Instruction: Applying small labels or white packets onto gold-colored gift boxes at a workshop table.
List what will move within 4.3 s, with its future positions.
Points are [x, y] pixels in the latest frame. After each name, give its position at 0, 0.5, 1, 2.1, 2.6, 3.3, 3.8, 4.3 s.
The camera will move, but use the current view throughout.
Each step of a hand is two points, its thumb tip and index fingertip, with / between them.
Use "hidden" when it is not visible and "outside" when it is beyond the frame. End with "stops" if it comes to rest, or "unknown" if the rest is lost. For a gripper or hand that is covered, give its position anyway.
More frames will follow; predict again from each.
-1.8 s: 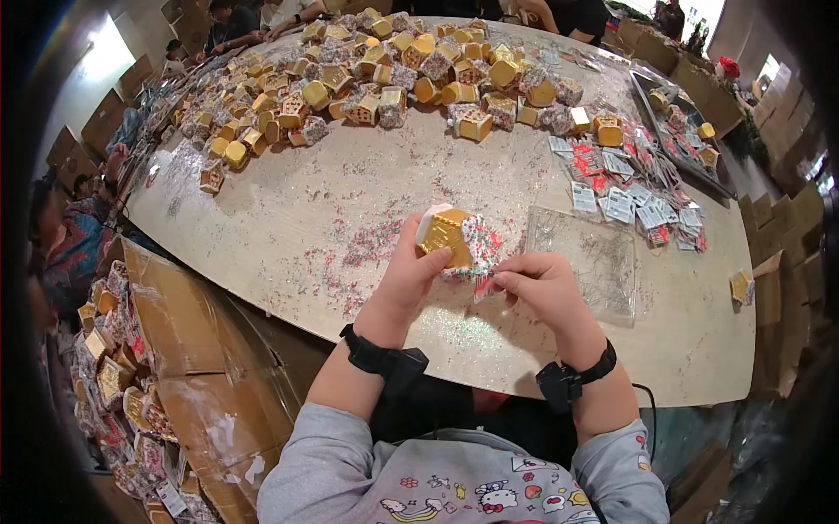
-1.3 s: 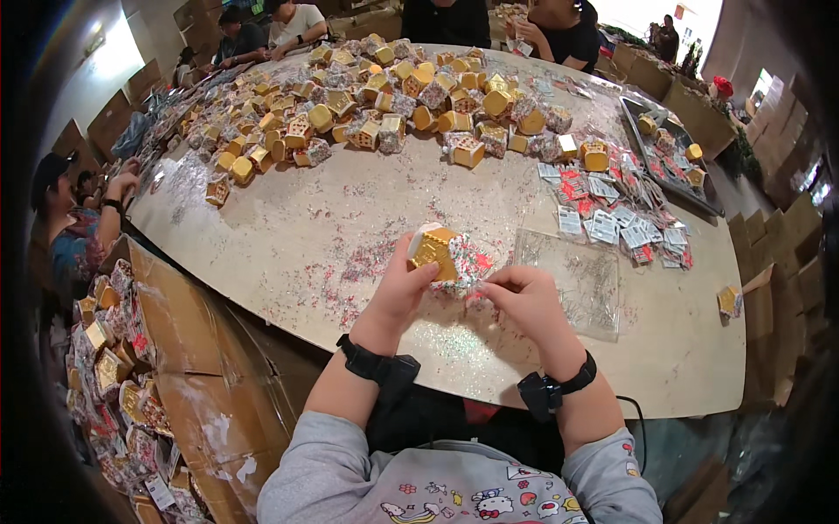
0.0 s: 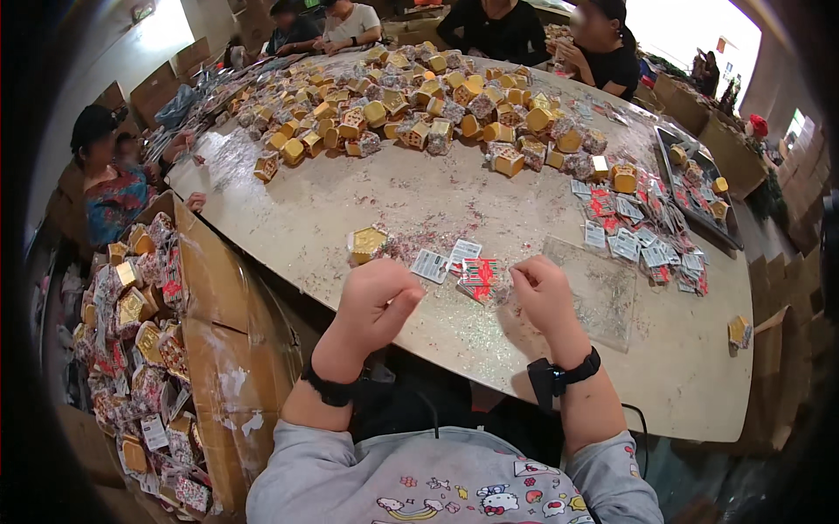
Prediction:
red and white paper tag: [477, 272] [477, 272] [477, 272] [477, 272] [477, 272] [513, 281] [514, 250] [518, 255]
right hand: [514, 273]/[515, 270] [516, 275]/[517, 273] [502, 279]/[502, 276] [554, 275]/[562, 271] [553, 285]/[553, 282] [568, 257]/[568, 254] [539, 272]/[537, 266] [509, 279]/[511, 268]

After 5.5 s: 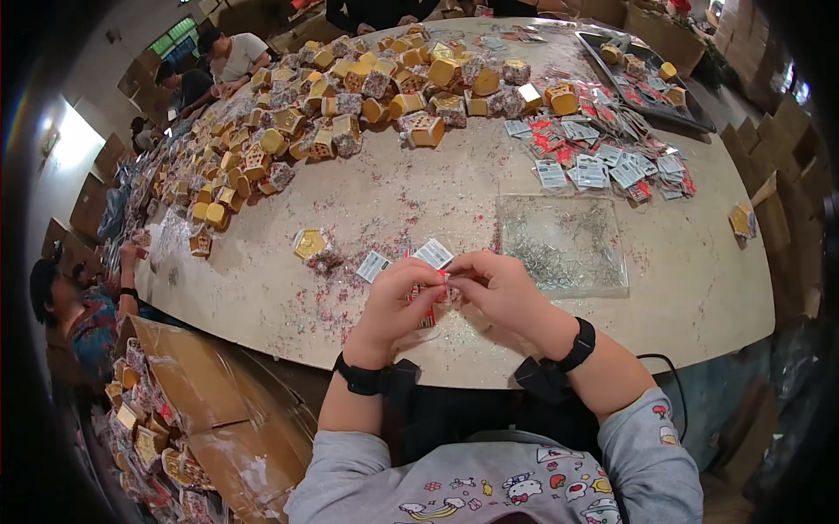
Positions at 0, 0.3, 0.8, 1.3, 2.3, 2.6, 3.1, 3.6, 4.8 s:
gold glitter-roofed house ornament: [422, 130] [422, 130] [422, 130] [422, 130] [426, 132] [414, 155] [388, 256] [396, 269] [392, 267]
red and white paper tag: [430, 286] [430, 284] [431, 286] [437, 290] [442, 282] [441, 283] [448, 288] [460, 290] [467, 256]
left hand: [439, 289]/[439, 281] [431, 288]/[430, 280] [442, 299]/[441, 288] [437, 301]/[432, 295] [421, 151]/[428, 114] [414, 165]/[410, 142] [345, 247]/[380, 230] [354, 258]/[395, 241] [353, 254]/[387, 241]
right hand: [453, 282]/[449, 271] [454, 280]/[450, 266] [451, 284]/[440, 284] [442, 308]/[433, 305] [439, 301]/[429, 296] [439, 301]/[428, 294] [447, 293]/[439, 286] [453, 285]/[445, 276] [456, 275]/[451, 276]

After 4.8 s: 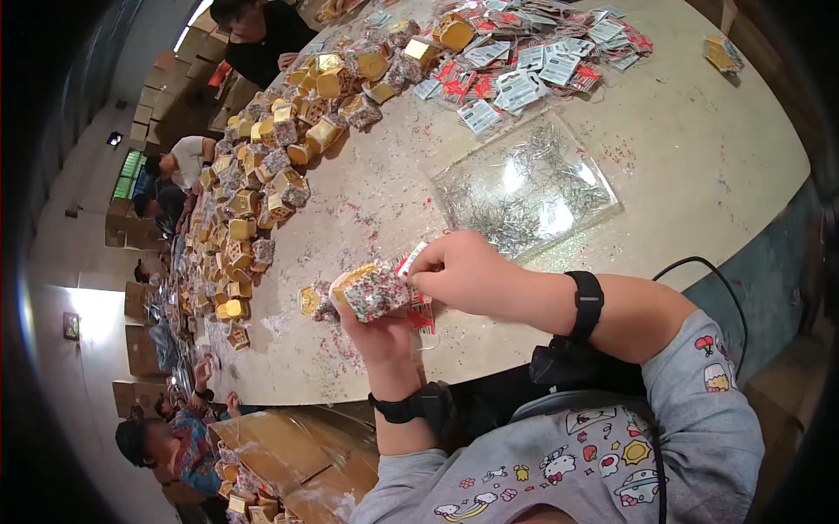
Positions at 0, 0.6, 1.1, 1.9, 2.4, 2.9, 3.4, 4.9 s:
gold glitter-roofed house ornament: [371, 292] [370, 291] [358, 292] [344, 270] [337, 225] stops
red and white paper tag: [410, 261] [406, 265] [403, 262] [381, 262] stops
red and white paper tag: [421, 316] [421, 316] [421, 316] [421, 316] [421, 316] [410, 305] [408, 302] [401, 301]
left hand: [329, 301]/[356, 270] [332, 308]/[354, 273] [321, 309]/[346, 273] [329, 297]/[316, 284] [425, 343]/[413, 325] [415, 331]/[415, 329] [422, 321]/[414, 312] [443, 312]/[440, 304]
right hand: [417, 279]/[418, 279] [414, 281]/[413, 277] [404, 293]/[397, 285] [419, 241]/[419, 235] [486, 222]/[483, 218] [466, 205]/[466, 201] [457, 179]/[457, 175] [441, 159]/[442, 152]

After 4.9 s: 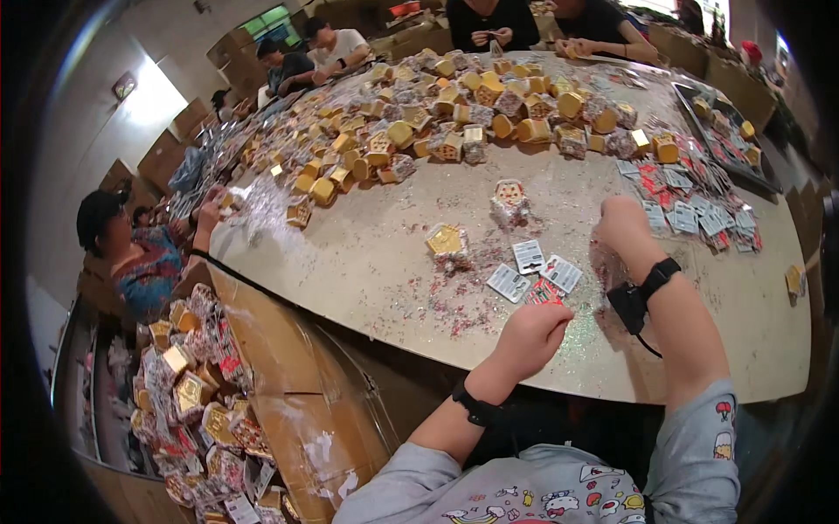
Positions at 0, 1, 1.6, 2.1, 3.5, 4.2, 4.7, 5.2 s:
red and white paper tag: [545, 293] [548, 299] [567, 298] [565, 297] [571, 300] [572, 300] [570, 291] [571, 289]
left hand: [565, 323]/[569, 316] [551, 319]/[560, 307] [556, 329]/[570, 313] [559, 332]/[566, 315] [556, 335]/[561, 327] [563, 350]/[566, 346] [562, 353]/[564, 348] [567, 348]/[569, 324]
right hand: [609, 220]/[609, 216] [584, 305]/[583, 297] [576, 324]/[576, 316] [573, 325]/[576, 318] [563, 332]/[563, 327] [570, 331]/[566, 323] [570, 335]/[566, 328] [565, 336]/[555, 334]

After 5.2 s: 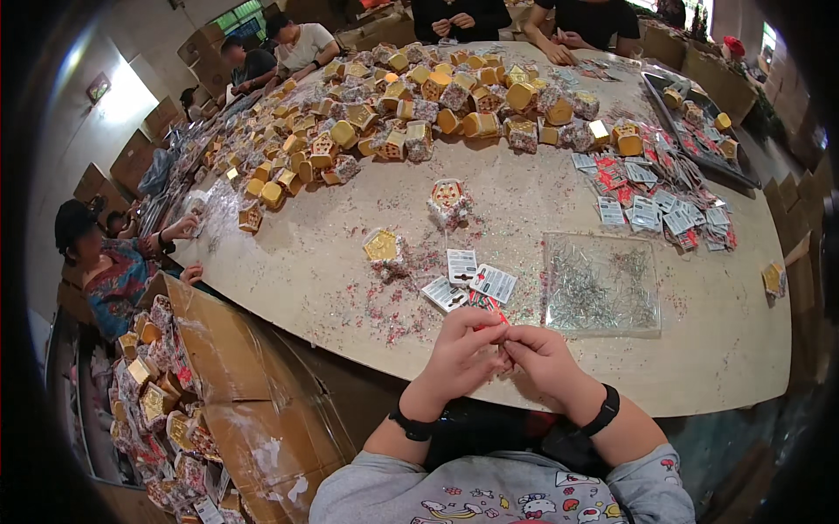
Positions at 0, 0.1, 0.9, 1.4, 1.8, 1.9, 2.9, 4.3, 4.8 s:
gold glitter-roofed house ornament: [389, 144] [389, 144] [389, 144] [389, 144] [389, 144] [389, 144] [389, 144] [414, 203] [479, 287]
red and white paper tag: [488, 308] [489, 308] [490, 317] [498, 316] [499, 312] [500, 311] [491, 312] [496, 305] [523, 295]
left hand: [504, 360]/[505, 335] [503, 358]/[504, 331] [494, 351]/[487, 348] [500, 339]/[497, 336] [503, 338]/[499, 332] [504, 338]/[499, 332] [492, 341]/[487, 338] [387, 192]/[395, 177] [457, 280]/[472, 262]
right hand: [504, 346]/[493, 344] [502, 348]/[490, 346] [497, 353]/[486, 346] [507, 339]/[498, 338] [511, 334]/[503, 330] [513, 334]/[504, 330] [501, 341]/[497, 341] [503, 341]/[500, 334] [527, 323]/[524, 316]

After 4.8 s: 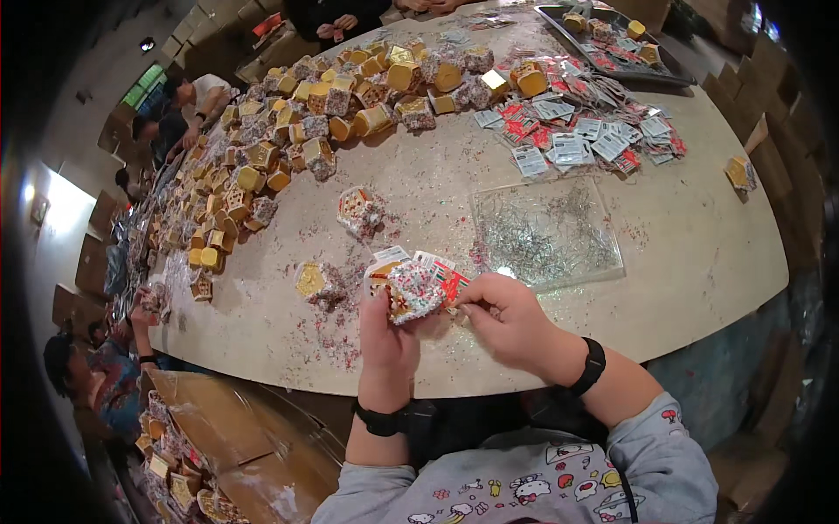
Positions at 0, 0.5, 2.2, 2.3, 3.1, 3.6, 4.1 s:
gold glitter-roofed house ornament: [405, 290] [417, 289] [406, 300] [406, 299] [415, 302] [310, 300] [286, 287]
red and white paper tag: [450, 284] [456, 282] [449, 292] [449, 291] [451, 288] [396, 289] [340, 289]
left hand: [381, 290]/[393, 265] [387, 289]/[407, 269] [383, 298]/[400, 274] [382, 298]/[400, 274] [396, 302]/[401, 274] [287, 310]/[286, 279] [422, 299]/[418, 258]
right hand: [463, 311]/[458, 305] [467, 306]/[463, 299] [459, 315]/[451, 307] [460, 314]/[451, 306] [457, 320]/[453, 309] [467, 301]/[464, 288] [503, 265]/[499, 257]

